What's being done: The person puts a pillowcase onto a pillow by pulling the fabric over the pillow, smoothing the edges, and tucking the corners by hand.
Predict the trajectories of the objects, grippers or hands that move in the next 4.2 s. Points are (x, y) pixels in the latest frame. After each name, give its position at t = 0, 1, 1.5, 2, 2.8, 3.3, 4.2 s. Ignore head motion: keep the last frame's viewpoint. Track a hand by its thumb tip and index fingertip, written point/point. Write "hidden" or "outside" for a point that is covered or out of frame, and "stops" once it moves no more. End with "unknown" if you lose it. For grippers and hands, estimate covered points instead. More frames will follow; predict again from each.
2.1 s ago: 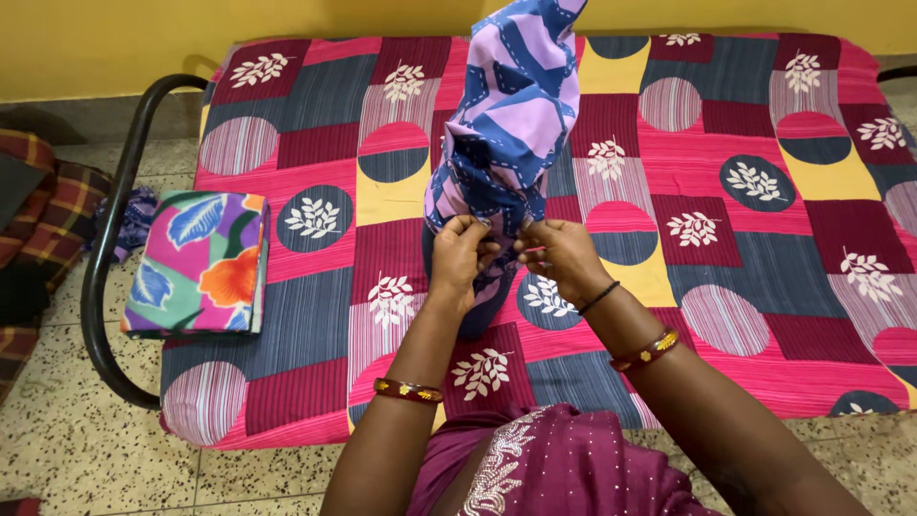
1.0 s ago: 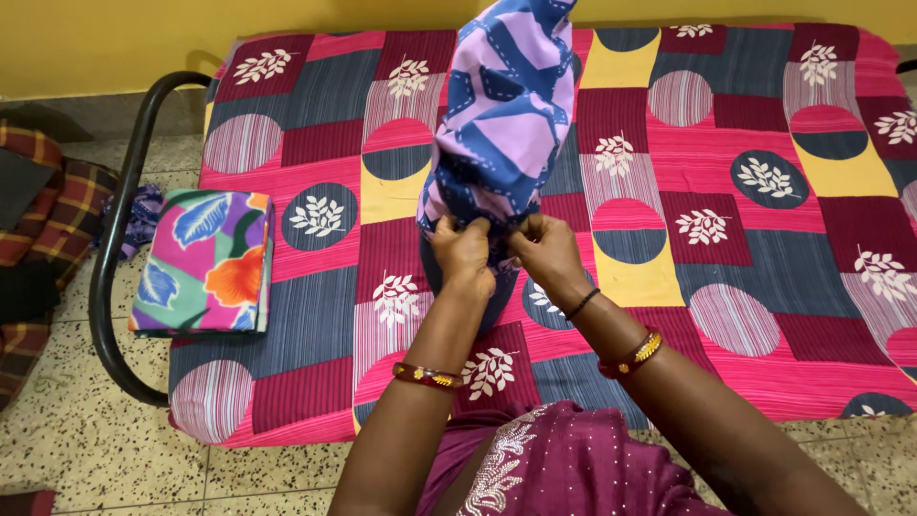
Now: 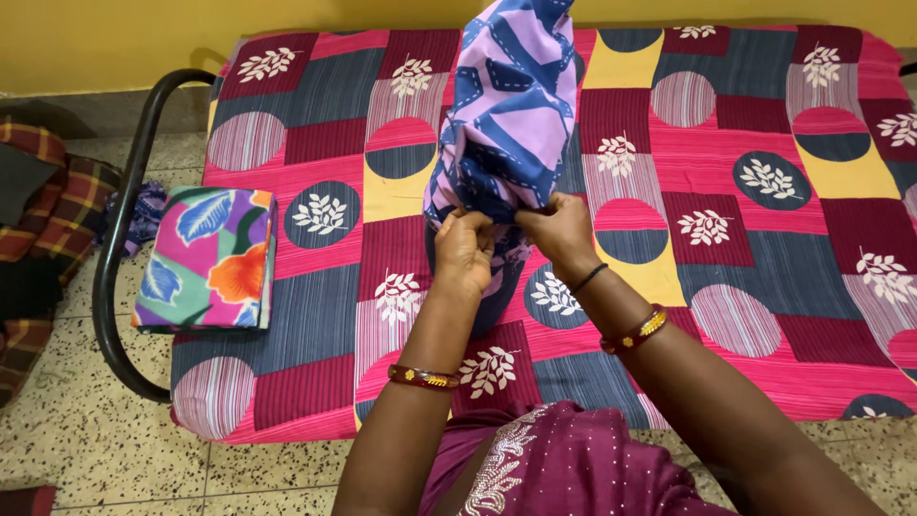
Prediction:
left hand: (487, 217)/(474, 205) (472, 215)/(458, 195) (467, 222)/(460, 206) (470, 212)/(457, 205) (473, 221)/(458, 202) (475, 213)/(462, 202) (478, 211)/(475, 210)
right hand: (519, 216)/(523, 215) (509, 199)/(514, 196) (515, 212)/(517, 211) (507, 234)/(522, 231) (512, 205)/(514, 205) (518, 242)/(519, 247) (537, 183)/(532, 183)

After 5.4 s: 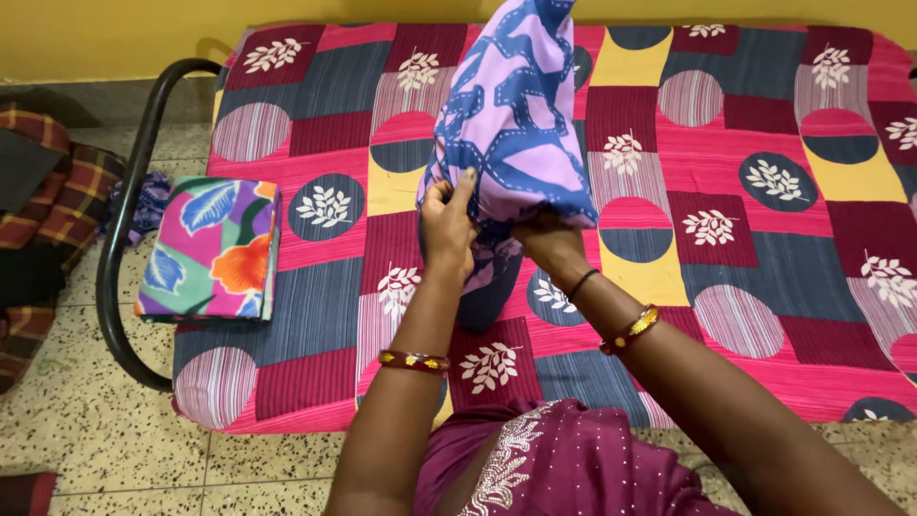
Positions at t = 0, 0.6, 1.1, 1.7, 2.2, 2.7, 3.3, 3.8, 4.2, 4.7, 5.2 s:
left hand: (471, 175)/(462, 185) (464, 183)/(470, 186) (461, 187)/(478, 204) (475, 182)/(471, 202) (483, 187)/(496, 201) (461, 187)/(477, 179) (447, 173)/(453, 168) (449, 177)/(474, 172) (485, 183)/(475, 177) (477, 199)/(475, 183) (474, 190)/(474, 185)
right hand: (513, 229)/(520, 228) (535, 195)/(533, 202) (522, 202)/(525, 207) (527, 217)/(532, 221) (526, 145)/(531, 161) (526, 218)/(528, 215) (523, 278)/(533, 276) (518, 194)/(529, 197) (509, 217)/(520, 218) (531, 194)/(528, 203) (516, 223)/(529, 221)

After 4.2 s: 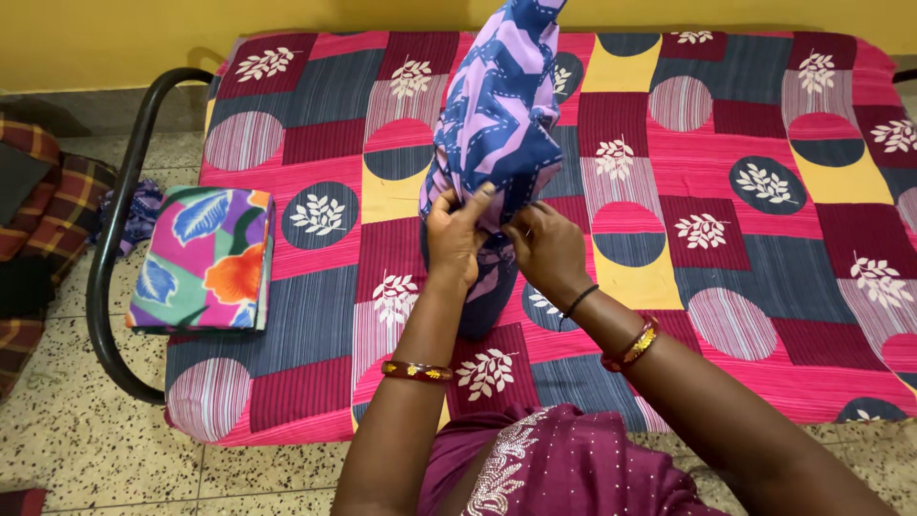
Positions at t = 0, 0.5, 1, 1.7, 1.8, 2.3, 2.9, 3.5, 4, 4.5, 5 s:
left hand: (481, 192)/(471, 186) (473, 207)/(471, 192) (470, 199)/(471, 194) (448, 187)/(464, 207) (448, 187)/(464, 209) (450, 187)/(465, 206) (472, 197)/(468, 202) (457, 195)/(467, 215) (483, 205)/(467, 196) (479, 226)/(456, 197) (493, 243)/(480, 214)
right hand: (506, 225)/(516, 225) (526, 202)/(523, 211) (512, 231)/(526, 229) (512, 227)/(517, 234) (519, 210)/(521, 222) (507, 232)/(516, 239) (511, 230)/(518, 239) (503, 214)/(508, 227) (517, 211)/(522, 211) (519, 208)/(521, 203) (525, 188)/(534, 192)

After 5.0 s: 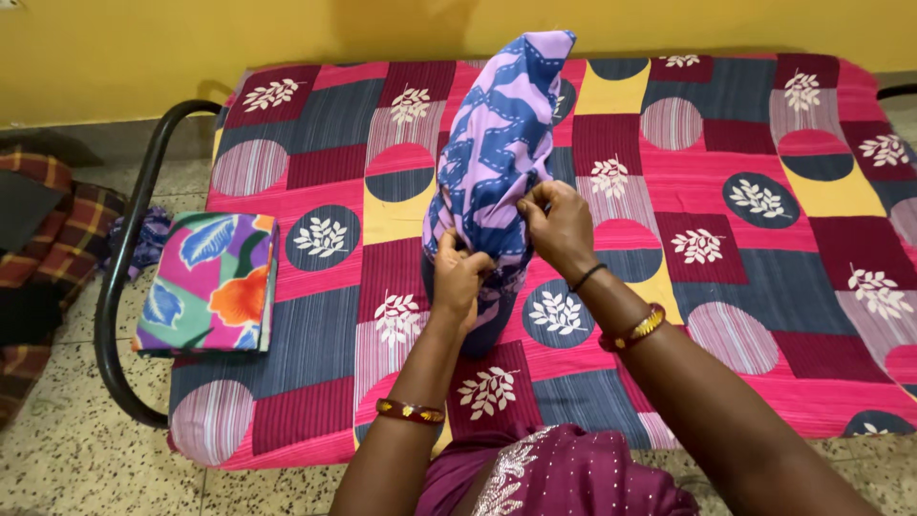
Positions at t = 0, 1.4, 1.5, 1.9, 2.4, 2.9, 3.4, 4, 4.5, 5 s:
left hand: (487, 256)/(474, 228) (476, 222)/(469, 223) (494, 232)/(478, 218) (491, 240)/(478, 217) (490, 249)/(480, 229) (503, 248)/(497, 238) (474, 242)/(470, 252) (507, 166)/(483, 163) (456, 181)/(460, 190) (473, 201)/(461, 204)
right hand: (517, 202)/(527, 205) (517, 230)/(515, 216) (511, 231)/(508, 218) (514, 219)/(519, 207) (520, 218)/(525, 220) (503, 229)/(539, 200) (513, 244)/(547, 229) (516, 246)/(533, 245) (525, 253)/(540, 252) (522, 252)/(541, 248)

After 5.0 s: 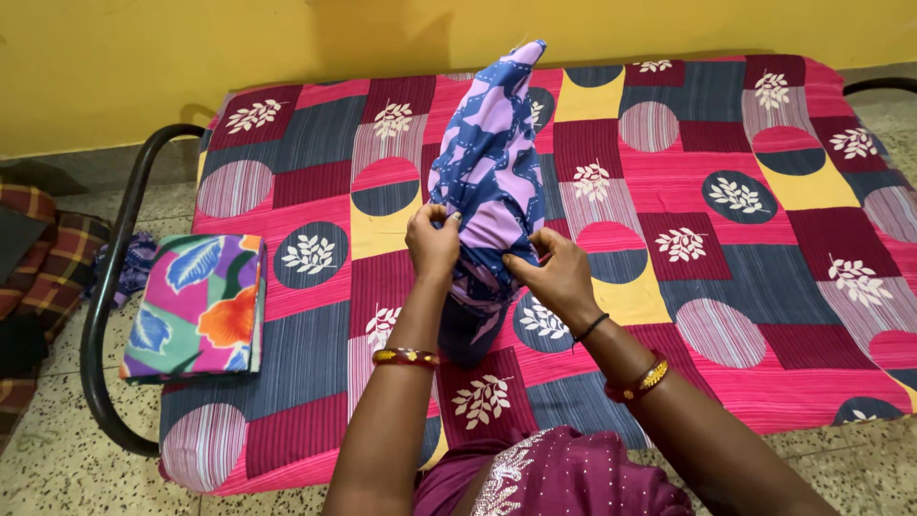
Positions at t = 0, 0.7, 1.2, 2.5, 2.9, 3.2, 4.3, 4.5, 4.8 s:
pillow in a purple and blue patterned pillowcase: (486, 196) (486, 193) (499, 187) (539, 268) (538, 266) (541, 269) (536, 275) stops
left hand: (456, 210)/(444, 213) (475, 274)/(428, 252) (497, 275)/(439, 224) (494, 263)/(482, 220) (480, 260)/(460, 243) (480, 251)/(467, 239) (442, 277)/(435, 283) (438, 281)/(433, 286) (418, 302)/(415, 305)
right hand: (506, 257)/(525, 252) (521, 254)/(504, 219) (515, 234)/(505, 203) (527, 248)/(515, 193) (539, 226)/(542, 184) (533, 237)/(536, 192) (550, 252)/(564, 230) (553, 250)/(560, 222) (589, 233)/(591, 208)

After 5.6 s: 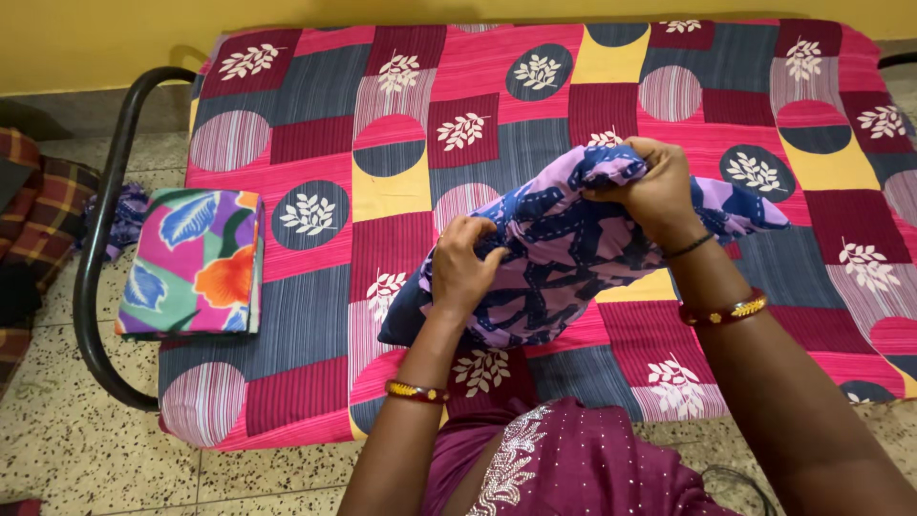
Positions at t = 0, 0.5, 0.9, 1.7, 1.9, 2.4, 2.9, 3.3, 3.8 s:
pillow in a purple and blue patterned pillowcase: (559, 247) (562, 242) (564, 240) (571, 252) (567, 252) (561, 249) (554, 244) (552, 248) (540, 242)
left hand: (504, 250)/(490, 231) (494, 241)/(486, 235) (473, 261)/(469, 258) (542, 219)/(523, 196) (585, 212)/(551, 164) (557, 221)/(534, 184) (534, 204)/(522, 181) (534, 172)/(522, 185) (480, 182)/(475, 193)
right hand: (585, 192)/(596, 167) (589, 187)/(604, 165) (629, 165)/(642, 156) (597, 198)/(609, 163) (580, 203)/(589, 163) (645, 165)/(640, 153) (620, 187)/(628, 186) (576, 210)/(590, 208) (554, 223)/(574, 223)

